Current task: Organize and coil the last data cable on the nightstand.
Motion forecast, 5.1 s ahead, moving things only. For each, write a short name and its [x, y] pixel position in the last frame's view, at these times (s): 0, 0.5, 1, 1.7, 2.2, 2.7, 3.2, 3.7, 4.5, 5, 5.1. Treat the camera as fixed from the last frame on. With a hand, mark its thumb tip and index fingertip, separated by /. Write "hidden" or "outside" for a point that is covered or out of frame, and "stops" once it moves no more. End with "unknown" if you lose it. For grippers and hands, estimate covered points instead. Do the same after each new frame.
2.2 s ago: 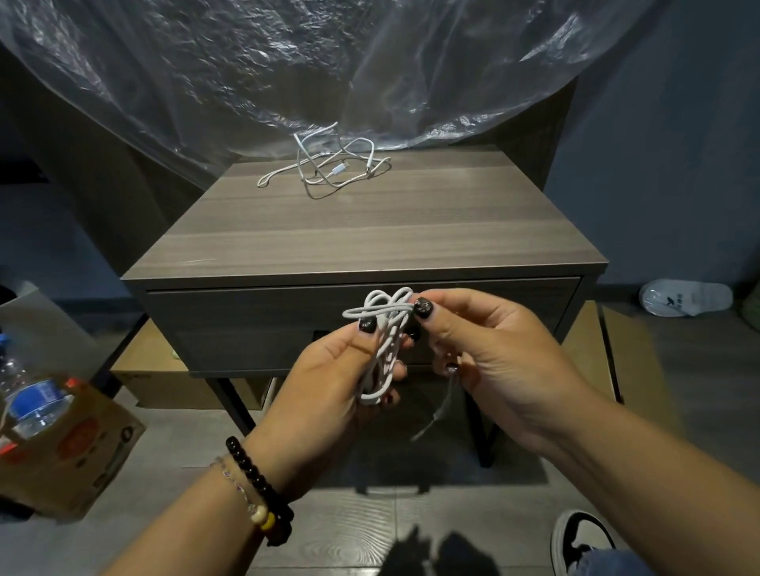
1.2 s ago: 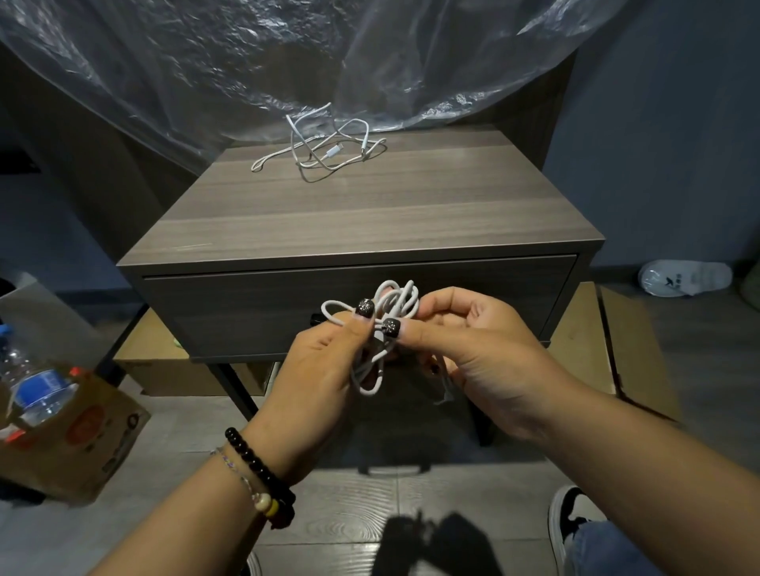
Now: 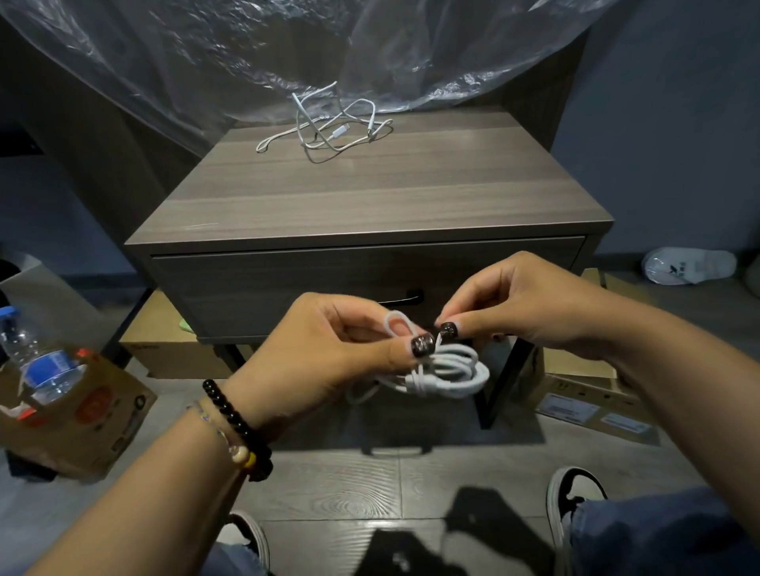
coiled white cable with cord tie: [433, 373] [438, 389] [429, 373] [418, 354] [410, 322] [409, 321] [423, 332] [427, 343] [437, 381] [425, 363] [427, 365]
left hand: [415, 358]/[422, 347] [432, 380]/[435, 350] [434, 362]/[434, 351] [427, 352]/[388, 315] [434, 326]/[424, 297] [425, 321]/[429, 306] [428, 335]/[429, 319] [427, 342]/[428, 326] [445, 393]/[424, 331] [444, 373]/[423, 318] [446, 380]/[429, 311]
right hand: [443, 333]/[434, 329] [441, 319]/[429, 312] [429, 316]/[424, 305] [423, 326]/[424, 322] [440, 286]/[443, 283] [445, 280]/[442, 274] [450, 299]/[437, 291] [459, 326]/[435, 296] [437, 331]/[424, 328] [457, 336]/[426, 341] [458, 321]/[429, 318]

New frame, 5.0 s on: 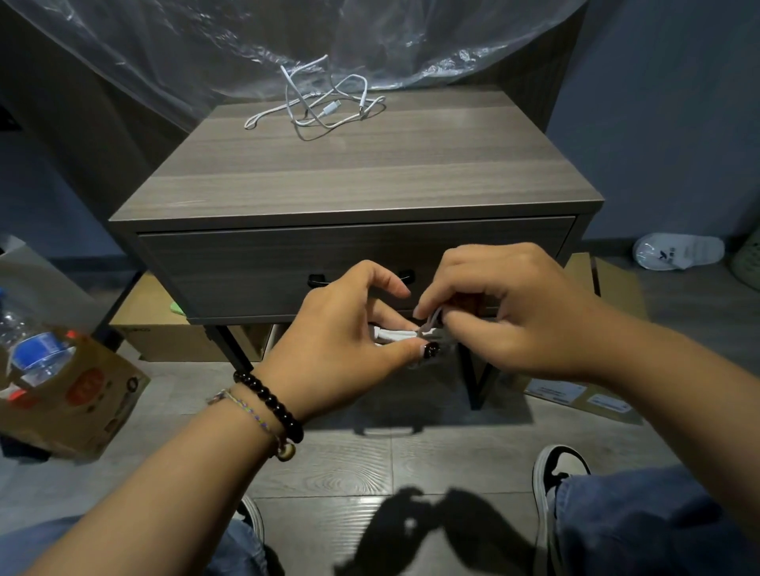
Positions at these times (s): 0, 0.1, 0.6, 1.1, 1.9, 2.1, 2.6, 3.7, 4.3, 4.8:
coiled white cable with cord tie: [413, 338] [415, 341] [435, 307] [383, 280] [342, 276] [360, 274] [414, 318] [466, 318] [385, 255] [400, 298]
left hand: [432, 348]/[412, 295] [433, 355]/[418, 288] [422, 305]/[437, 272] [384, 264]/[417, 251] [355, 260]/[349, 252] [375, 268]/[356, 267] [396, 325]/[413, 300] [448, 359]/[446, 317] [377, 285]/[381, 258] [393, 317]/[387, 289]
right hand: [445, 312]/[414, 317] [446, 297]/[417, 293] [434, 294]/[416, 296] [439, 323]/[417, 335] [440, 343]/[418, 364] [456, 338]/[436, 360] [471, 285]/[480, 324] [455, 320]/[427, 309] [410, 296]/[411, 317] [428, 332]/[428, 346]

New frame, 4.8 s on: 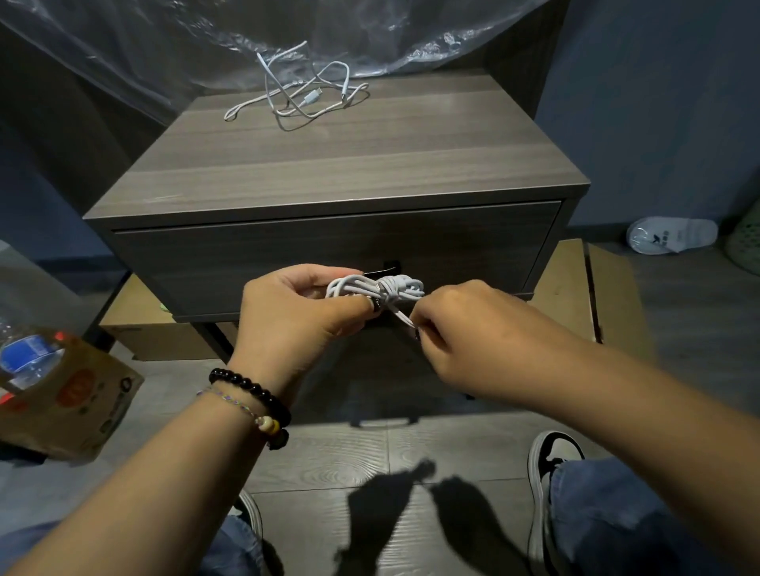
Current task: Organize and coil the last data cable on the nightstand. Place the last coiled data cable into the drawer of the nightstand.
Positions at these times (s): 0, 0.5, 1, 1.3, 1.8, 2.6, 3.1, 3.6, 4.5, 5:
coiled white cable with cord tie: [382, 290] [389, 316] [447, 379] [480, 397] [392, 240] [411, 268] [416, 283] [470, 295] [457, 226] [443, 274]
nightstand drawer with black handle: [342, 258] [342, 258] [342, 258] [342, 258] [342, 258] [342, 258] [342, 258] [342, 258] [328, 297] [334, 357]
left hand: [375, 309]/[368, 281] [396, 330]/[395, 310] [428, 391]/[429, 363] [426, 393]/[446, 367] [374, 260]/[384, 247] [377, 279]/[385, 235] [423, 309]/[406, 284] [391, 308]/[431, 278] [373, 317]/[310, 219] [305, 374]/[301, 306]
right hand: [412, 324]/[413, 338] [426, 322]/[415, 321] [430, 339]/[413, 327] [446, 347]/[433, 330] [391, 276]/[373, 266] [432, 272]/[406, 265] [419, 276]/[419, 277] [468, 293]/[469, 272] [471, 230]/[484, 199] [463, 270]/[465, 243]

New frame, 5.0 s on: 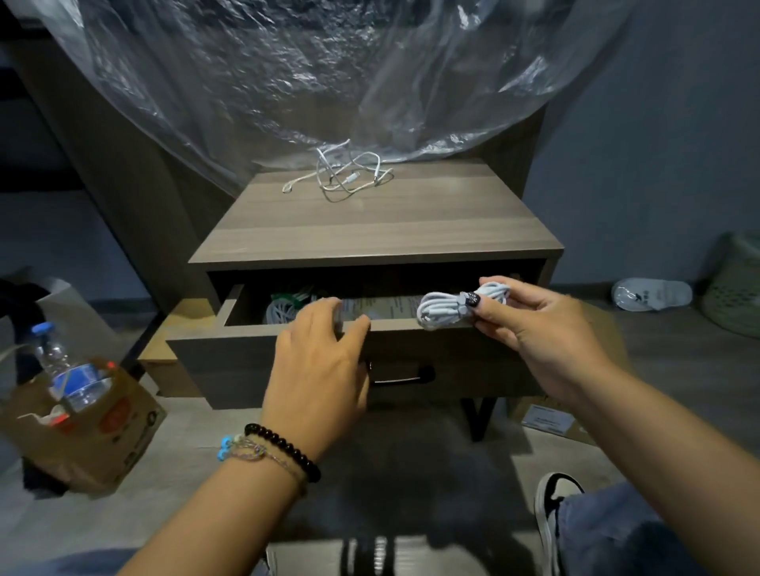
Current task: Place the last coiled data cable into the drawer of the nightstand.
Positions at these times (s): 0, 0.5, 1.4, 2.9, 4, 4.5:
coiled white cable with cord tie: [461, 305] [374, 297] [327, 351] [318, 355] hidden hidden
nightstand drawer with black handle: [380, 366] [361, 403] [371, 436] [371, 436] [381, 363] [381, 322]
left hand: [356, 380]/[355, 328] [331, 317]/[332, 298] [286, 345]/[271, 320] [294, 358]/[287, 372] [303, 292]/[286, 250] [349, 279]/[322, 240]
right hand: [475, 302]/[476, 284] [384, 289]/[383, 280] [333, 336]/[334, 333] [318, 340]/[334, 335] [415, 322]/[431, 262] [408, 282]/[416, 241]

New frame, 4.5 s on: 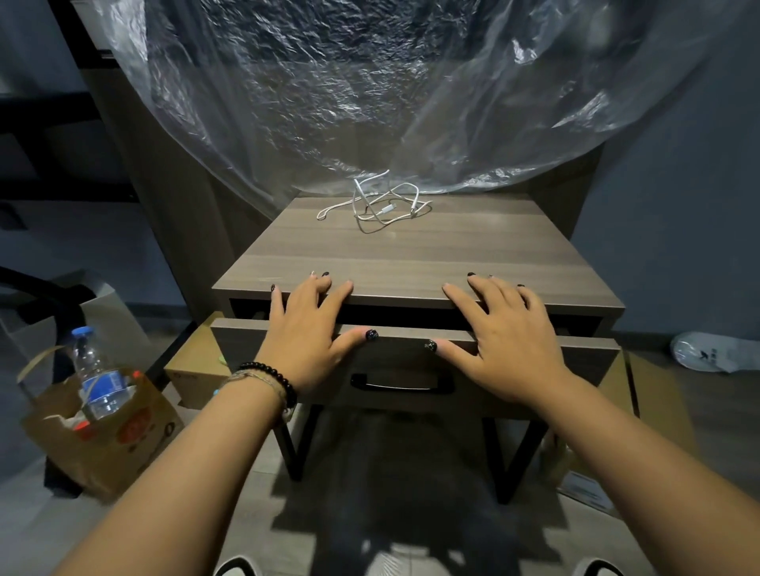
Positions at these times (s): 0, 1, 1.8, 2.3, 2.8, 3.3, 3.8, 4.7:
nightstand drawer with black handle: [404, 372] [407, 346] stops
loose white data cable: [387, 202] [387, 202] [378, 202] [408, 233] [459, 258] [502, 295] [482, 322] [421, 410]
left hand: [372, 324]/[349, 277] [358, 309]/[345, 257] [341, 304]/[335, 279] [386, 312]/[342, 243] [383, 272]/[387, 277] [465, 299]/[454, 301] [435, 310]/[444, 324] [421, 369]/[430, 369]
right hand: [437, 335]/[450, 286] [380, 261]/[408, 243] [372, 219]/[378, 230] [456, 267]/[430, 271] [558, 274]/[521, 280] [554, 296]/[583, 324] [533, 301]/[554, 334] [429, 410]/[447, 346]

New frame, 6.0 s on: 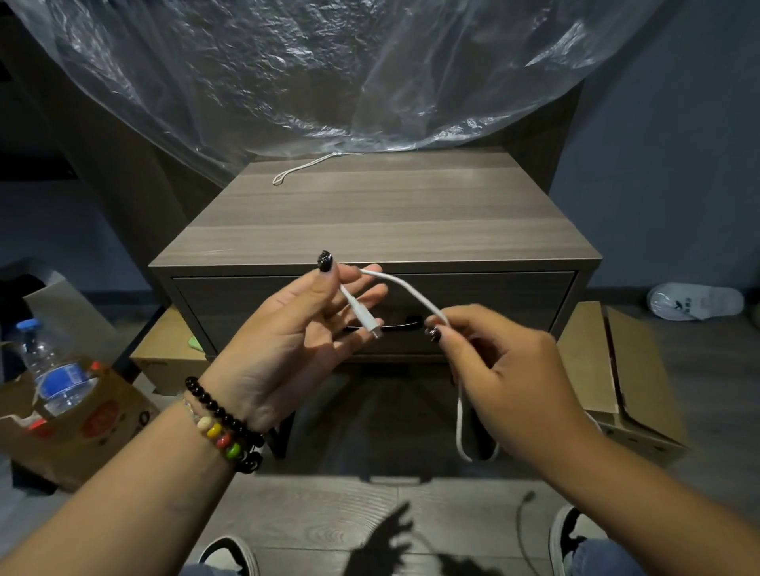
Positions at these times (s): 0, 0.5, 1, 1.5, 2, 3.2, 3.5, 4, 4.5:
loose white data cable: [437, 315] [391, 370] [383, 399] [401, 360] [423, 362] [409, 388] [389, 397] [411, 368] [412, 384]
left hand: [339, 270]/[367, 279] [316, 252]/[356, 247] [279, 257]/[303, 270] [318, 272]/[348, 275] [368, 320]/[400, 319] [338, 279]/[395, 285] [336, 274]/[352, 282] [346, 296]/[353, 304] [391, 331]/[403, 366]
right hand: [438, 326]/[423, 323] [389, 391]/[368, 365] [383, 422]/[365, 406] [426, 364]/[411, 360] [437, 355]/[427, 349] [410, 394]/[400, 399] [393, 408]/[384, 420] [434, 363]/[445, 375] [425, 369]/[434, 371]

